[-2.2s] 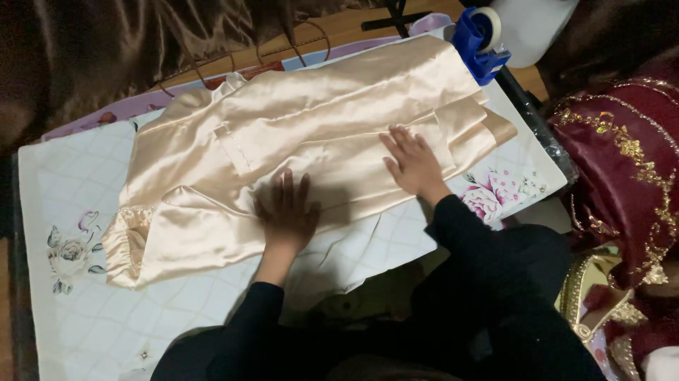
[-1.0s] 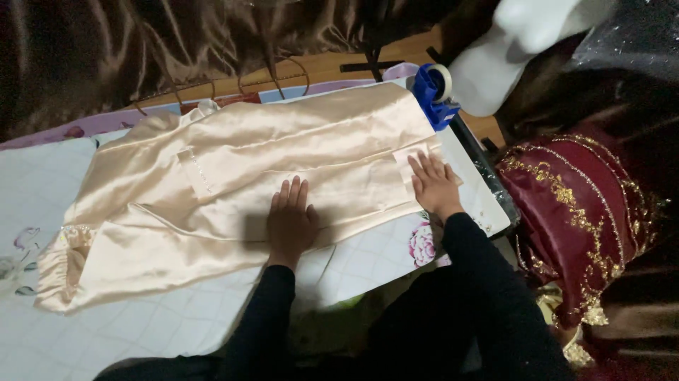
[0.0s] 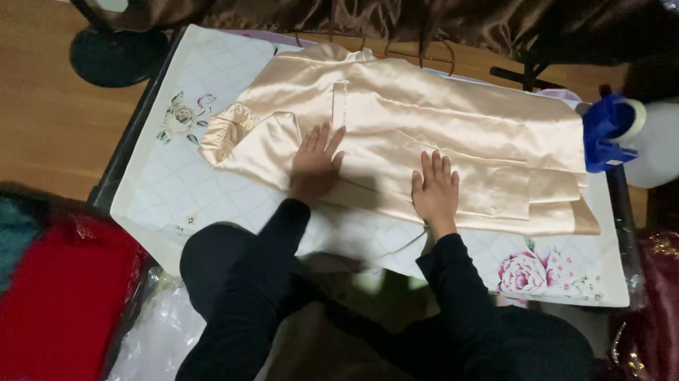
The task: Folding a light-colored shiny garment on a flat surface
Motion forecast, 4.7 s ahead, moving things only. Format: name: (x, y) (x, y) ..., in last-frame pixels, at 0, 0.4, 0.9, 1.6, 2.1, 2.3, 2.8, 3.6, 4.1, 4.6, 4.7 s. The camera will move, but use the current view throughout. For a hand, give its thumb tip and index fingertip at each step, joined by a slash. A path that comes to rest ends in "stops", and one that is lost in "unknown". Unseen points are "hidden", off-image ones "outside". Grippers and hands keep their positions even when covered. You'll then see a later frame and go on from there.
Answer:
champagne satin garment: (398, 141) (396, 141) (393, 140) (390, 134) (389, 135) (392, 133) (393, 131) (389, 145) (389, 148) (375, 142) (377, 141)
left hand: (344, 154)/(347, 127) (300, 138)/(292, 124) (284, 137)/(287, 127) (285, 140)/(304, 127) (311, 138)/(299, 135) (339, 138)/(328, 134) (306, 129)/(297, 124) (357, 177)/(366, 147) (408, 183)/(420, 159) (386, 173)/(380, 149) (397, 175)/(386, 151)
right hand: (414, 175)/(424, 155) (414, 173)/(424, 154) (349, 182)/(341, 150) (363, 182)/(346, 153) (373, 165)/(367, 158) (366, 127)/(360, 129) (372, 129)/(373, 130) (430, 175)/(439, 158) (409, 180)/(418, 154) (516, 202)/(526, 186) (525, 203)/(538, 188)

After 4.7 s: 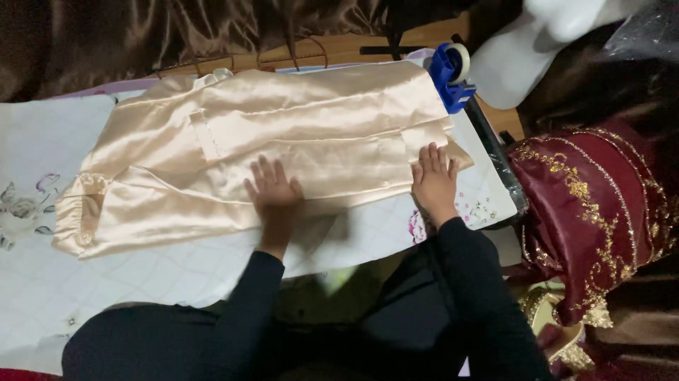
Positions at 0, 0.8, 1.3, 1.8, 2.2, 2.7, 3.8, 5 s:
champagne satin garment: (263, 153) (263, 150) (261, 143) (281, 162) (273, 162) (277, 161) (285, 160) (289, 156)
left hand: (295, 180)/(277, 160) (367, 200)/(372, 175) (374, 166)/(382, 145) (389, 207)/(399, 180) (414, 209)/(399, 176) (369, 190)/(369, 177) (306, 178)/(303, 152) (288, 191)/(279, 162)
right hand: (416, 166)/(423, 149) (409, 164)/(400, 173) (412, 161)/(385, 175) (469, 171)/(463, 170) (483, 177)/(516, 180) (366, 178)/(366, 148) (295, 189)/(289, 171) (335, 181)/(335, 158)

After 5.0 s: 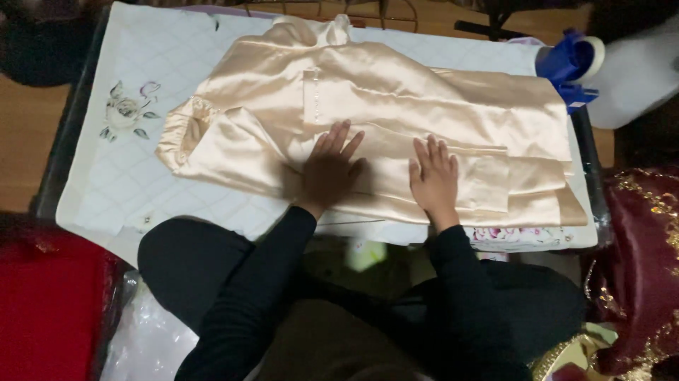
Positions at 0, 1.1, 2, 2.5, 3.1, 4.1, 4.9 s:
left hand: (361, 163)/(362, 132) (261, 122)/(249, 127) (310, 147)/(306, 128) (251, 119)/(229, 126) (285, 121)/(269, 98) (350, 157)/(351, 130) (379, 180)/(381, 151)
right hand: (409, 165)/(415, 142) (307, 166)/(297, 146) (314, 171)/(306, 160) (308, 180)/(302, 145) (313, 154)/(306, 130) (416, 157)/(427, 135) (400, 177)/(411, 149)

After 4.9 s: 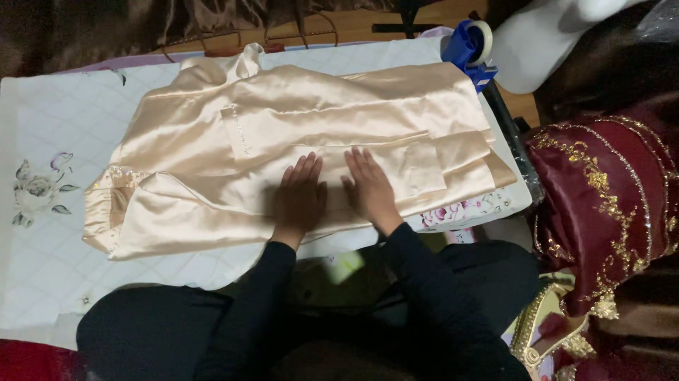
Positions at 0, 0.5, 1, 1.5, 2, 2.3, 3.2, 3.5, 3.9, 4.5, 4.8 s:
champagne satin garment: (302, 150) (295, 154) (294, 155) (293, 156) (299, 149) (300, 145) (296, 138) (295, 140) (294, 147) stops
left hand: (325, 187)/(320, 158) (324, 186)/(322, 158) (376, 187)/(378, 156) (378, 171)/(380, 146) (406, 179)/(393, 146) (419, 175)/(414, 147) (414, 165)/(410, 138) (414, 160)/(413, 141) (405, 184)/(399, 150) (422, 191)/(432, 173) (410, 172)/(410, 161)
right hand: (343, 180)/(348, 151) (423, 164)/(431, 145) (374, 162)/(371, 138) (430, 157)/(430, 137) (452, 141)/(463, 118) (399, 158)/(397, 136) (460, 134)/(469, 113) (409, 150)/(405, 128) (448, 145)/(451, 126) (450, 143)/(454, 125) (424, 142)/(409, 132)

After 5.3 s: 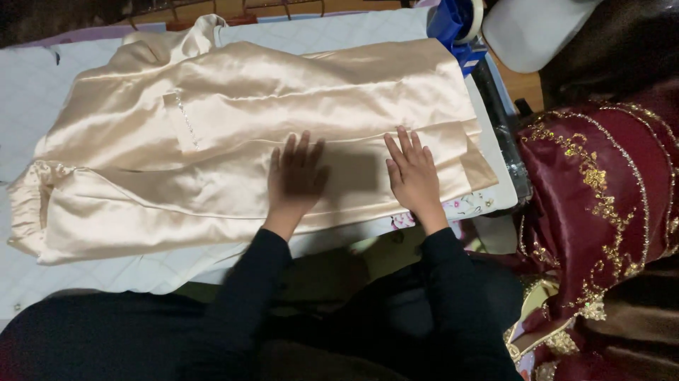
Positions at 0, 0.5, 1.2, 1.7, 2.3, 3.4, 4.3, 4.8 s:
champagne satin garment: (257, 146) (257, 148) (249, 152) (244, 150) (258, 154) (260, 149) (269, 157) (267, 152)
left hand: (329, 172)/(323, 142) (359, 170)/(358, 140) (363, 182)/(366, 153) (360, 183)/(355, 158) (312, 194)/(309, 163) (242, 196)/(228, 161) (225, 184)/(203, 150) (181, 183)/(154, 154)
right hand: (388, 163)/(385, 136) (365, 166)/(366, 139) (420, 156)/(422, 131) (352, 167)/(355, 135) (341, 176)/(344, 148) (252, 184)/(266, 153) (254, 181)/(259, 148) (229, 197)/(241, 161)

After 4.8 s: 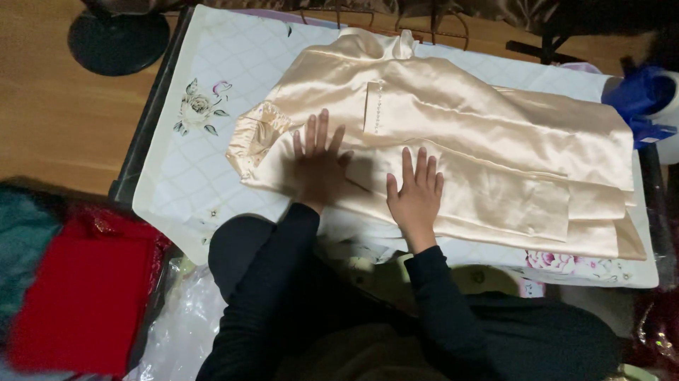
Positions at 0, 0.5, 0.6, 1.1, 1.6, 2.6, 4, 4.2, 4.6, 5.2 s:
left hand: (351, 155)/(340, 126) (310, 134)/(298, 122) (306, 136)/(305, 117) (304, 128)/(306, 132) (379, 173)/(392, 147) (459, 190)/(469, 163) (420, 183)/(424, 155) (374, 166)/(369, 137) (335, 148)/(313, 135) (299, 108)/(285, 101)
right hand: (388, 178)/(406, 151) (362, 180)/(378, 141) (343, 183)/(353, 143) (349, 185)/(343, 167) (379, 170)/(385, 147) (486, 179)/(484, 157) (461, 191)/(475, 170) (462, 193)/(475, 171) (449, 191)/(464, 165) (344, 213)/(325, 176)

